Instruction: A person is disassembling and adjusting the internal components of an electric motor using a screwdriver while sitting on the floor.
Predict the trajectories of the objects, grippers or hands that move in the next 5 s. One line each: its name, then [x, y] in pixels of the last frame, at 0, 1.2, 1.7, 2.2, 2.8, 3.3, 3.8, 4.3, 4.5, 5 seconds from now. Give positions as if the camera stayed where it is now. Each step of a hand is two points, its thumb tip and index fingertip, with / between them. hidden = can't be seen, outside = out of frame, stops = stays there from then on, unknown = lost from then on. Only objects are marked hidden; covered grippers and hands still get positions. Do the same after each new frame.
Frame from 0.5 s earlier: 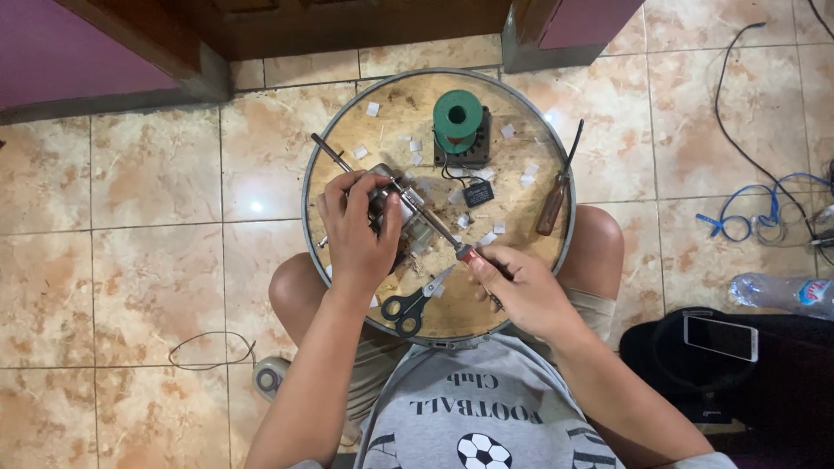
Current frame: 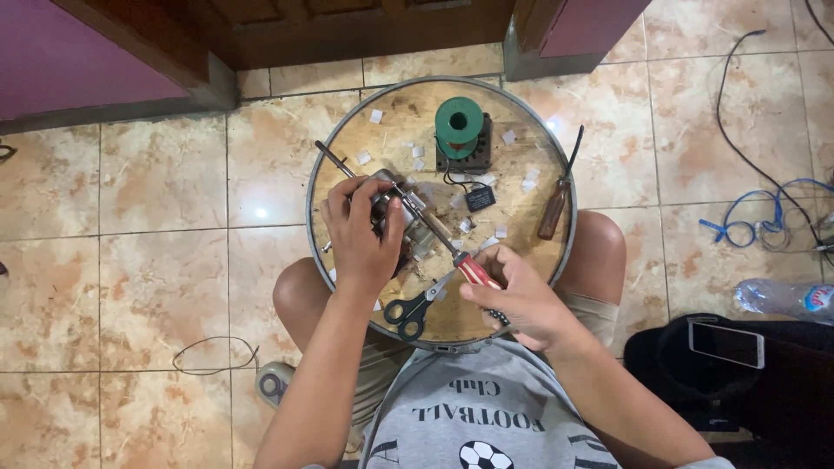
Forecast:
red and white handled screwdriver: [457, 254] [459, 249] [450, 263] [450, 261] [450, 260] [452, 257] [448, 262] stops
left hand: [398, 200]/[389, 189] [384, 236]/[356, 204] [380, 231]/[361, 219] [381, 230]/[360, 219] [381, 228]/[361, 221] [363, 219]/[360, 211] [354, 220]/[359, 216] stops

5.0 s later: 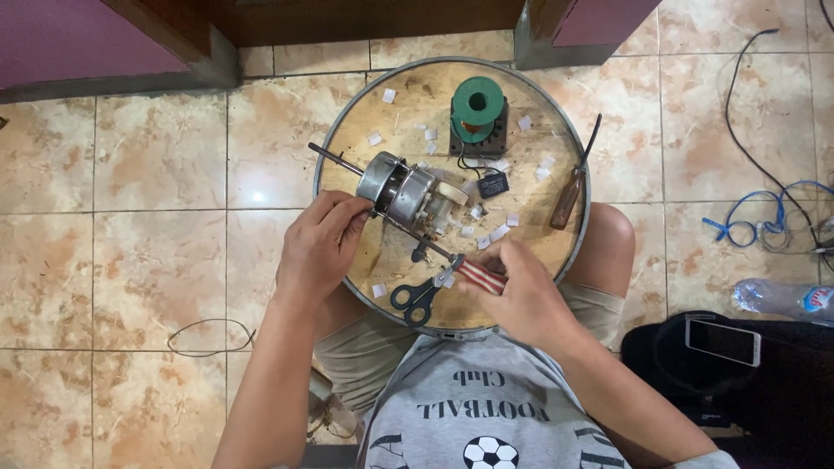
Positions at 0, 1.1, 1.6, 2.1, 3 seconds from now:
red and white handled screwdriver: [452, 258] [452, 261] [454, 263] [451, 265] [487, 239]
left hand: [364, 211]/[371, 207] [367, 213]/[374, 207] [366, 218]/[371, 213] [365, 218]/[370, 212] [433, 223]/[376, 158]
right hand: [461, 290]/[478, 263] [471, 273]/[469, 269] [469, 272]/[465, 270] [463, 274]/[467, 270] [505, 275]/[504, 240]

